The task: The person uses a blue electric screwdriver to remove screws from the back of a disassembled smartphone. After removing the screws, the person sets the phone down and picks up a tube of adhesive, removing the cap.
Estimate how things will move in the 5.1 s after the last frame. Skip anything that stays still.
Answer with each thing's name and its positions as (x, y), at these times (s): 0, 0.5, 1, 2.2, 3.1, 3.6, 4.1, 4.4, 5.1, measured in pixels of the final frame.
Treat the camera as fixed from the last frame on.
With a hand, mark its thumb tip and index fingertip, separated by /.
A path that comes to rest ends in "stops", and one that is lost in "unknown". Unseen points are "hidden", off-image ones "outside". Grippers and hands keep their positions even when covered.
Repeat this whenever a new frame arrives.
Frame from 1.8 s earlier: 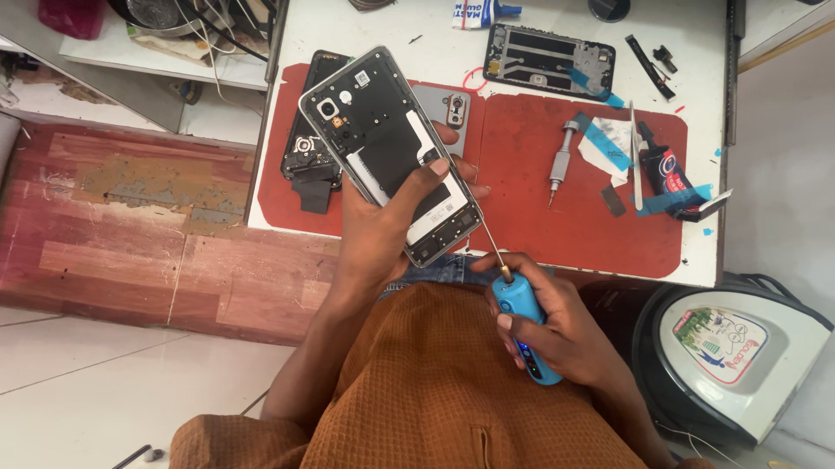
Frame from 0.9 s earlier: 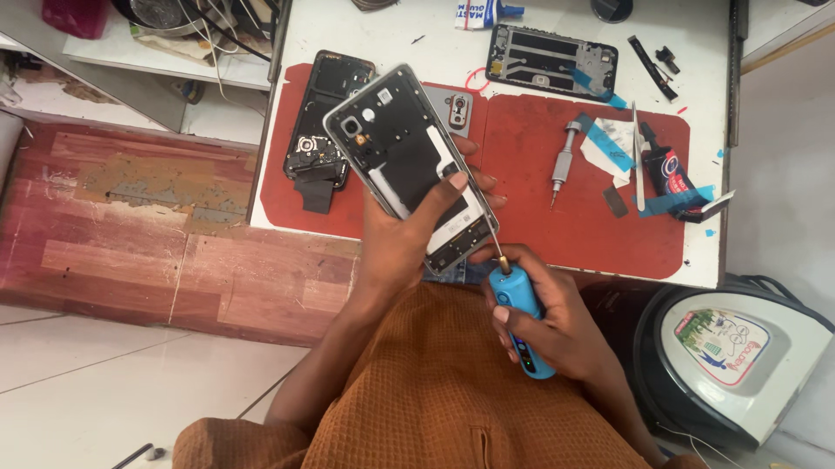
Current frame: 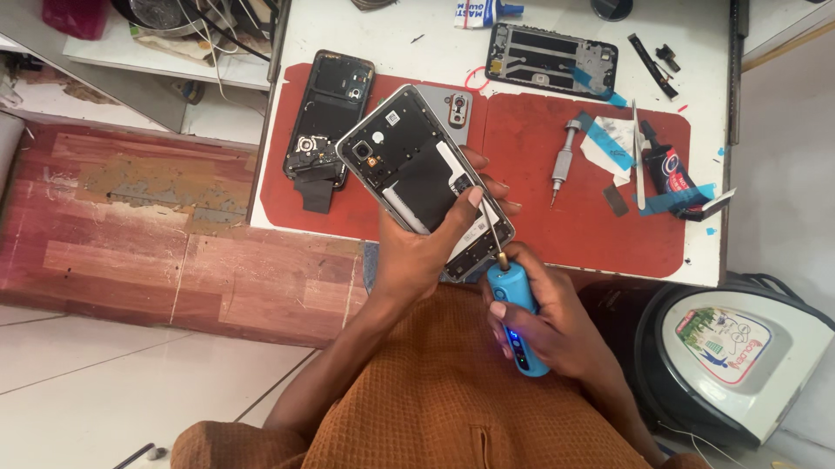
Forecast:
opened smartphone with silver frame: (424, 182) (421, 181) (413, 179) (421, 189) (441, 204) (434, 203) (450, 214) (451, 216) (441, 219)
blue electric screwdriver: (518, 318) (513, 315) (512, 316) (537, 304) (527, 300) (521, 303) (530, 300) (539, 300) (521, 301)
left hand: (477, 190)/(479, 160) (482, 197)/(474, 157) (482, 199)/(469, 154) (462, 185)/(473, 165) (488, 205)/(489, 169) (485, 201)/(484, 161) (495, 217)/(497, 180) (487, 212)/(487, 191) (470, 193)/(473, 158)
right hand: (493, 304)/(480, 270) (490, 303)/(479, 245) (491, 303)/(481, 246) (516, 294)/(509, 232) (504, 298)/(495, 242) (496, 297)/(492, 243) (505, 294)/(501, 246) (516, 292)/(510, 247) (530, 252)/(500, 248)

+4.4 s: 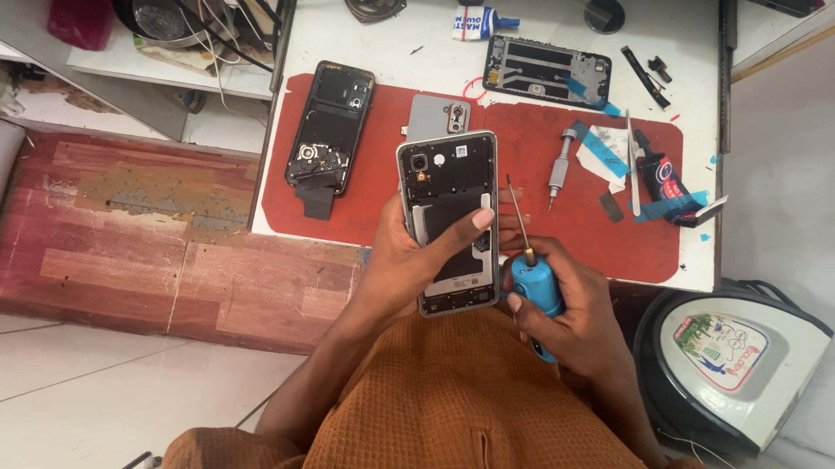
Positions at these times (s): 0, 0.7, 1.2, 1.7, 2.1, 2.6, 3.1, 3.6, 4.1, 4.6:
opened smartphone with silver frame: (450, 223) (440, 225) (452, 213) (453, 200) (444, 203) (439, 208) (359, 174) (378, 180) (333, 183) (242, 184)
blue electric screwdriver: (538, 306) (520, 307) (513, 304) (522, 261) (522, 263) (520, 264) (522, 283) (566, 203) (561, 213) (560, 214)
left hand: (485, 218)/(485, 198) (469, 200)/(472, 166) (496, 210)/(515, 205) (493, 199)/(508, 182) (485, 193)/(497, 177) (473, 185)/(485, 172) (406, 162)/(418, 159) (424, 176)/(439, 160) (379, 195)/(387, 179) (325, 193)/(307, 183)
right hand: (514, 298)/(508, 254) (528, 258)/(499, 255) (516, 245)/(492, 255) (517, 246)/(513, 233) (512, 242)/(507, 235) (509, 242)/(504, 239) (537, 224)/(520, 240) (651, 165)/(584, 166) (680, 166)/(585, 206) (717, 189)/(573, 213)

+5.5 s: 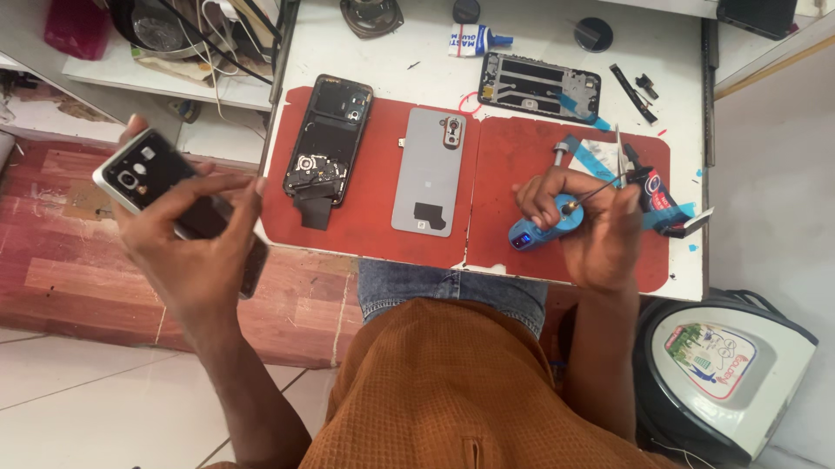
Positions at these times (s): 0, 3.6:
opened smartphone with silver frame: (183, 212) (521, 188)
blue electric screwdriver: (547, 223) outside
left hand: (253, 190)/(231, 181) (556, 165)/(535, 106)
right hand: (650, 196)/(554, 229) outside

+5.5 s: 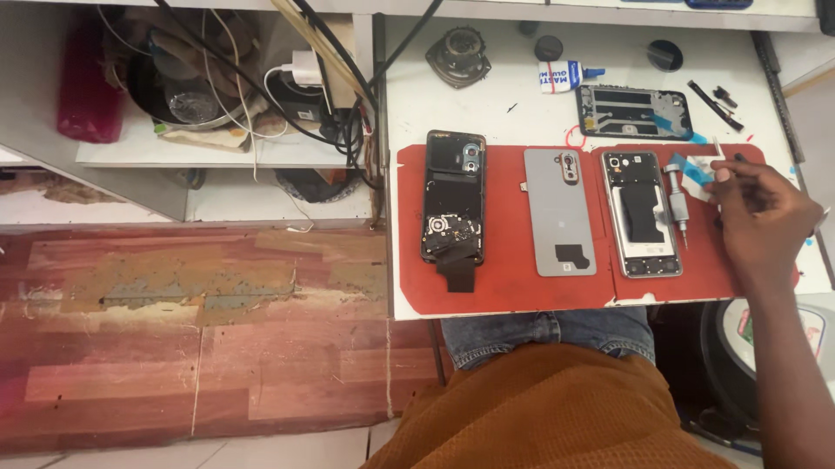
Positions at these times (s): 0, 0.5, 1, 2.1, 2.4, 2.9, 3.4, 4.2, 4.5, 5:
white and blue B-7000 adhesive tube: hidden hidden hidden (706, 16) (789, 26) (653, 225) (687, 270) (738, 202) (716, 209) (662, 233)
small white adhesive cap: hidden hidden hidden hidden (746, 25) (615, 225) (661, 265) (519, 215) (516, 214) (511, 211)
right hand: (721, 177)/(721, 173) (693, 184)/(703, 178) (680, 191)/(681, 182) (689, 50)/(720, 11) (826, 32)/outside (727, 187)/(666, 203) (801, 261)/(673, 245) (817, 184)/(752, 166) (779, 184)/(729, 180) (727, 199)/(661, 201)

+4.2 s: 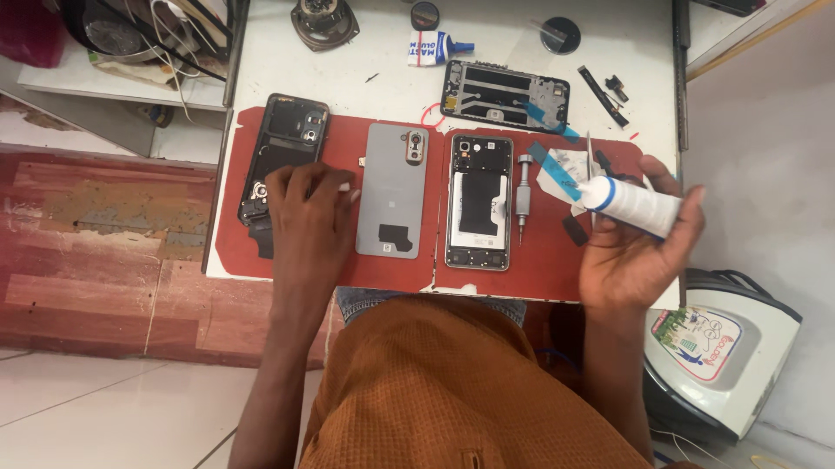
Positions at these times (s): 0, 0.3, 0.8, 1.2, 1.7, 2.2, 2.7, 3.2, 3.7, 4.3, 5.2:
white and blue B-7000 adhesive tube: (633, 206) (604, 210) (531, 227) (406, 210) (489, 239) (491, 246) (484, 254) (465, 286) (461, 282) (451, 257) (431, 228)
white tissue: (562, 175) (562, 175) (562, 175) (562, 175) (606, 162) (567, 230) (537, 217) (656, 183) (543, 250) (523, 262) (531, 280)
left hand: (348, 196)/(350, 179) (384, 167)/(354, 145) (518, 256)/(518, 188) (410, 233)/(425, 190) (523, 253)/(513, 209) (528, 258)/(519, 209) (521, 266)/(519, 229) (491, 302)/(500, 285) (470, 300)/(492, 272) (481, 275)/(482, 224) (476, 255)/(466, 208)
right hand: (709, 197)/(652, 169) (669, 192)/(619, 181) (598, 201)/(536, 194) (579, 173)/(577, 154) (620, 145)/(628, 139) (617, 206)/(581, 198) (546, 217)/(564, 203) (677, 177)/(686, 170) (589, 240)/(585, 230) (542, 244)/(525, 224) (558, 257)/(553, 210)

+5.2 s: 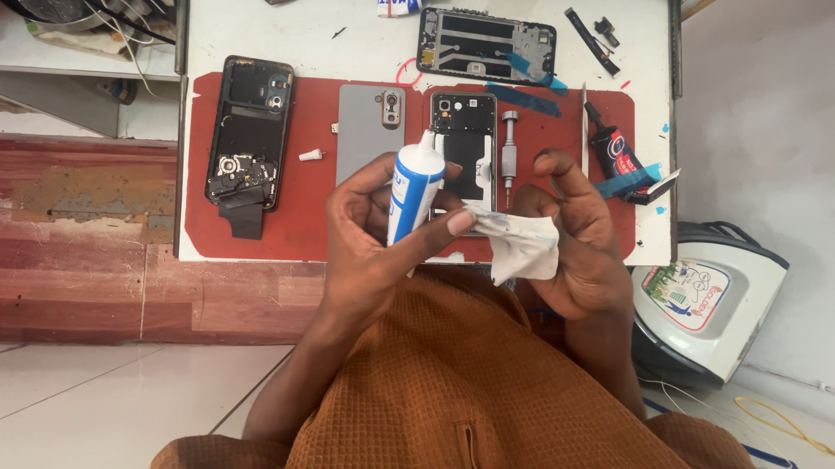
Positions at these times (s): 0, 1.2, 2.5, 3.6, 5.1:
white and blue B-7000 adhesive tube: (414, 195) (530, 191) (576, 159) (574, 261) (496, 191)
white tissue: (519, 244) (565, 127) stops
gray phone back cover: (370, 137) (370, 137) (416, 178) (449, 171) (424, 153)
left hand: (462, 221)/(449, 172) (413, 117)/(382, 79) (337, 117)/(435, 80) (315, 121)/(500, 124) (316, 78)/(455, 69)
right hand: (547, 217)/(541, 169) (530, 218)/(520, 182) (678, 122)/(588, 138) (607, 219)/(575, 163) (529, 211)/(506, 141)

